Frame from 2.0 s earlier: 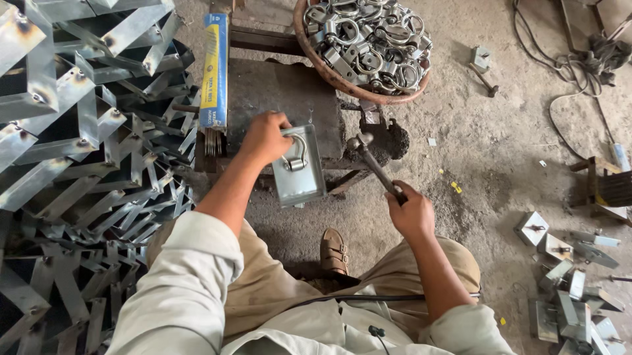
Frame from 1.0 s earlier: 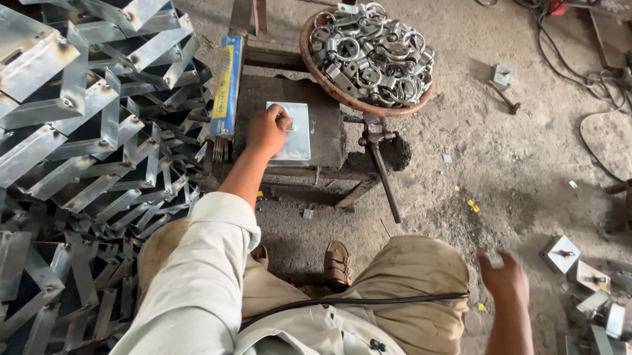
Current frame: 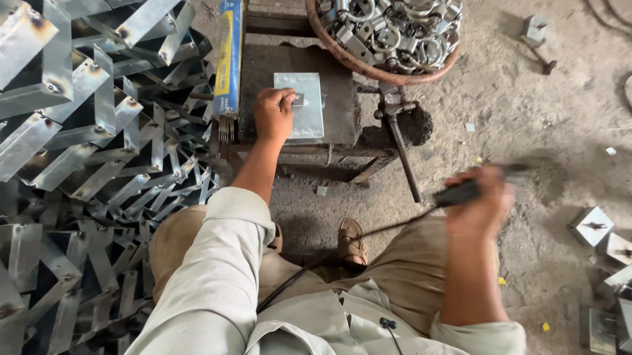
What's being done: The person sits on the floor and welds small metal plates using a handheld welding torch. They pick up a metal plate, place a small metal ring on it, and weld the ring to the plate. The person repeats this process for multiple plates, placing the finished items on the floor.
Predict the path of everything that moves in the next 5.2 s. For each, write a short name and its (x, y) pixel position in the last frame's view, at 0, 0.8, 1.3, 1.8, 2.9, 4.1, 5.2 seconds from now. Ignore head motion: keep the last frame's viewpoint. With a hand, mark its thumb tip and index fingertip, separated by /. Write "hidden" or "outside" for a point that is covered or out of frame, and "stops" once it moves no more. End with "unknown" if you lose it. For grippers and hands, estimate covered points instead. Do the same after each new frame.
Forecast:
welding electrode holder with rod and cable: (474, 187) (388, 189) (386, 188) stops
right hand: (481, 171)/(494, 167) (364, 194)/(386, 181) (362, 192)/(384, 180) (360, 192)/(382, 180) (361, 190)/(383, 178) stops

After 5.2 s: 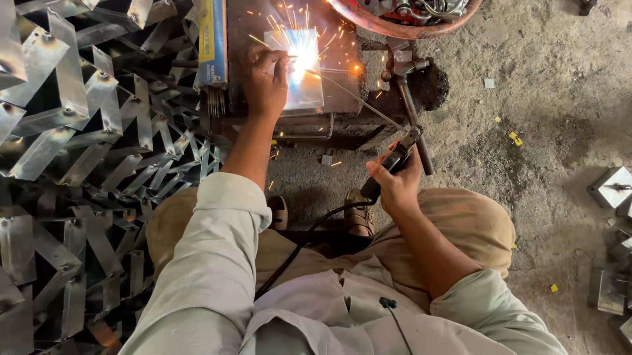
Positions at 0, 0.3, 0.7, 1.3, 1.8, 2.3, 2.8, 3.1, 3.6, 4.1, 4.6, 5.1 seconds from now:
welding electrode holder with rod and cable: (394, 161) (394, 160) (415, 156) (424, 163) (446, 174) (446, 174) (430, 161) (430, 157) (423, 152) (424, 152) (423, 152) (426, 141)
galvanized metal tray with ring latch: (294, 70) (295, 71) (296, 73) (292, 94) (294, 122) (325, 100) (316, 99) (317, 98) (318, 95) (318, 94) stops
left hand: (285, 60)/(286, 58) (285, 59)/(284, 55) (283, 57)/(279, 49) (329, 125)/(273, 97) (250, 148)/(318, 144) (291, 119)/(275, 87) (279, 135)/(264, 61) (278, 133)/(264, 64) (276, 133)/(262, 66) (278, 130)/(260, 64) (278, 129)/(261, 63) (281, 124)/(263, 52)
right hand: (371, 163)/(393, 148) (373, 164)/(394, 146) (409, 151)/(421, 139) (437, 149)/(430, 147) (461, 160)/(452, 158) (457, 162)/(453, 158) (413, 163)/(440, 139) (412, 162)/(434, 136) (402, 162)/(426, 133) (407, 159)/(429, 132) (404, 160)/(424, 135) (402, 155)/(416, 140)

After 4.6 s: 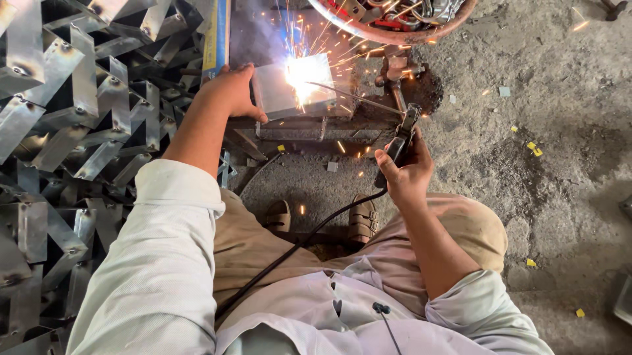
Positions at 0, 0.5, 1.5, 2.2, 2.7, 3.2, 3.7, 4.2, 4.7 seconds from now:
welding electrode holder with rod and cable: (399, 144) (401, 133) (331, 190) (330, 184) (332, 182) (331, 182) (490, 149) (523, 259) (502, 301)
galvanized metal tray with ring latch: (293, 85) (290, 81) (282, 105) (282, 105) (282, 105) (282, 105) (282, 105) (305, 83) (448, 161)
left hand: (262, 124)/(248, 62) (265, 119)/(248, 50) (347, 208)/(352, 196) (350, 203)/(360, 198) (350, 205)/(361, 197) (353, 213)/(363, 200) (332, 193)/(331, 170) (280, 128)/(263, 53) (350, 163)/(371, 109)
right hand: (380, 152)/(401, 128) (378, 146)/(392, 132) (303, 218)/(301, 189) (296, 210)/(298, 180) (299, 208)/(300, 177) (301, 209)/(302, 177) (507, 154)/(502, 133) (530, 264)/(524, 251) (514, 281)/(505, 294)

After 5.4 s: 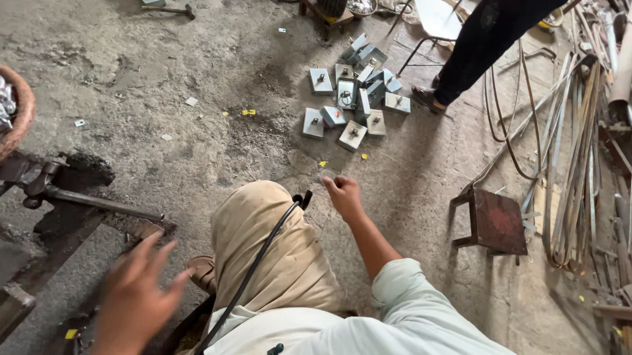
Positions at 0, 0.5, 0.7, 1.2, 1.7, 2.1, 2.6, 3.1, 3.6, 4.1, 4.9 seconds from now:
ball-peen hammer: (91, 200) (91, 200) (91, 200) (91, 200) (91, 200) (91, 200) (91, 200) (91, 200) (91, 200) (106, 180) (3, 287)
steel ring latch: hidden hidden hidden hidden hidden hidden hidden outside (73, 279) outside outside
left hand: (183, 280)/(168, 248) outside outside outside outside (25, 292)/outside (4, 215)/outside outside (21, 270)/(38, 270) outside outside
right hand: (322, 179)/(332, 195) (161, 179)/(182, 188) (109, 242)/(127, 233) (114, 258)/(123, 249) (108, 287)/(118, 277) (107, 281)/(107, 267) (94, 287)/(92, 272) (87, 249)/(89, 219) (107, 269)/(86, 269) (157, 192)/(149, 175) (113, 259)/(98, 244)

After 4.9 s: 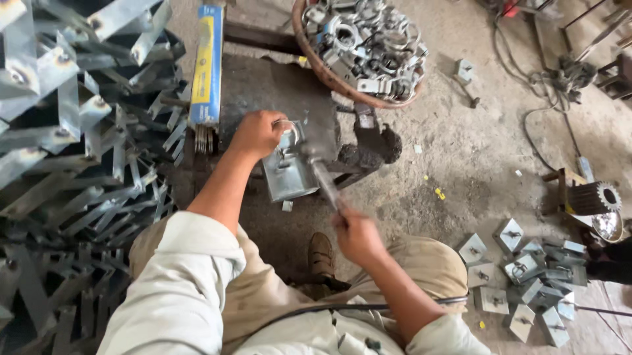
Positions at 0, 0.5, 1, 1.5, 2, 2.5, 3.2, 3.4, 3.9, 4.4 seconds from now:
ball-peen hammer: (325, 180) (390, 172) (371, 168) (367, 173) stops
welding electrode holder with rod and cable: hidden hidden hidden hidden hidden (514, 228) (366, 212) (356, 216) (344, 219) (343, 217)
galvanized metal tray with slot: (290, 163) (291, 161) (289, 145) (273, 147) (275, 137) (272, 137) (277, 135) stops
steel ring latch: (287, 144) (284, 151) (286, 137) (270, 139) (272, 130) stops
left hand: (290, 126)/(286, 124) (280, 133)/(277, 119) (282, 184)/(282, 168) (273, 133)/(269, 128) (274, 126)/(268, 120) (265, 119)/(263, 116) (270, 123)/(267, 117) stops
right hand: (346, 214)/(346, 195) (387, 205)/(395, 191) (370, 199)/(377, 183) (430, 237)/(437, 223) (444, 298)/(428, 294) (549, 245)/(518, 219) (344, 213)/(368, 201) (333, 220)/(357, 207) (324, 225)/(348, 208) (322, 224)/(344, 212)

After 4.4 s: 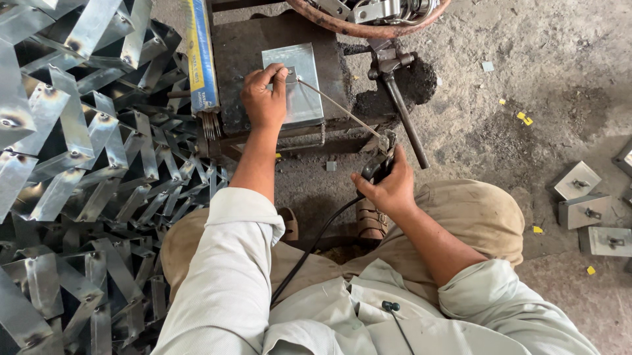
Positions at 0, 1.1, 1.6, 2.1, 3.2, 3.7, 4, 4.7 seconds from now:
welding electrode holder with rod and cable: (378, 165) (383, 158) (378, 161) (376, 159) (376, 159) (374, 159) (385, 155) (402, 153)
galvanized metal tray with slot: (292, 85) (292, 84) (292, 84) (292, 85) (290, 85) (291, 87) (291, 87) (279, 91)
steel ring latch: (290, 76) (290, 75) (290, 76) hidden (289, 78) (289, 79) (289, 79) (277, 80)
left hand: (285, 71)/(280, 66) (283, 70)/(280, 66) (285, 70)/(281, 67) (282, 70)/(280, 67) (282, 72)/(278, 68) (279, 77)/(277, 69) (278, 73)/(275, 70) (312, 124)/(261, 104)
right hand: (355, 175)/(380, 158) (356, 171)/(383, 141) (354, 175)/(379, 157) (351, 175)/(377, 156) (350, 174)/(375, 152) (350, 176)/(375, 156) (357, 168)/(383, 146) (385, 154)/(405, 136)

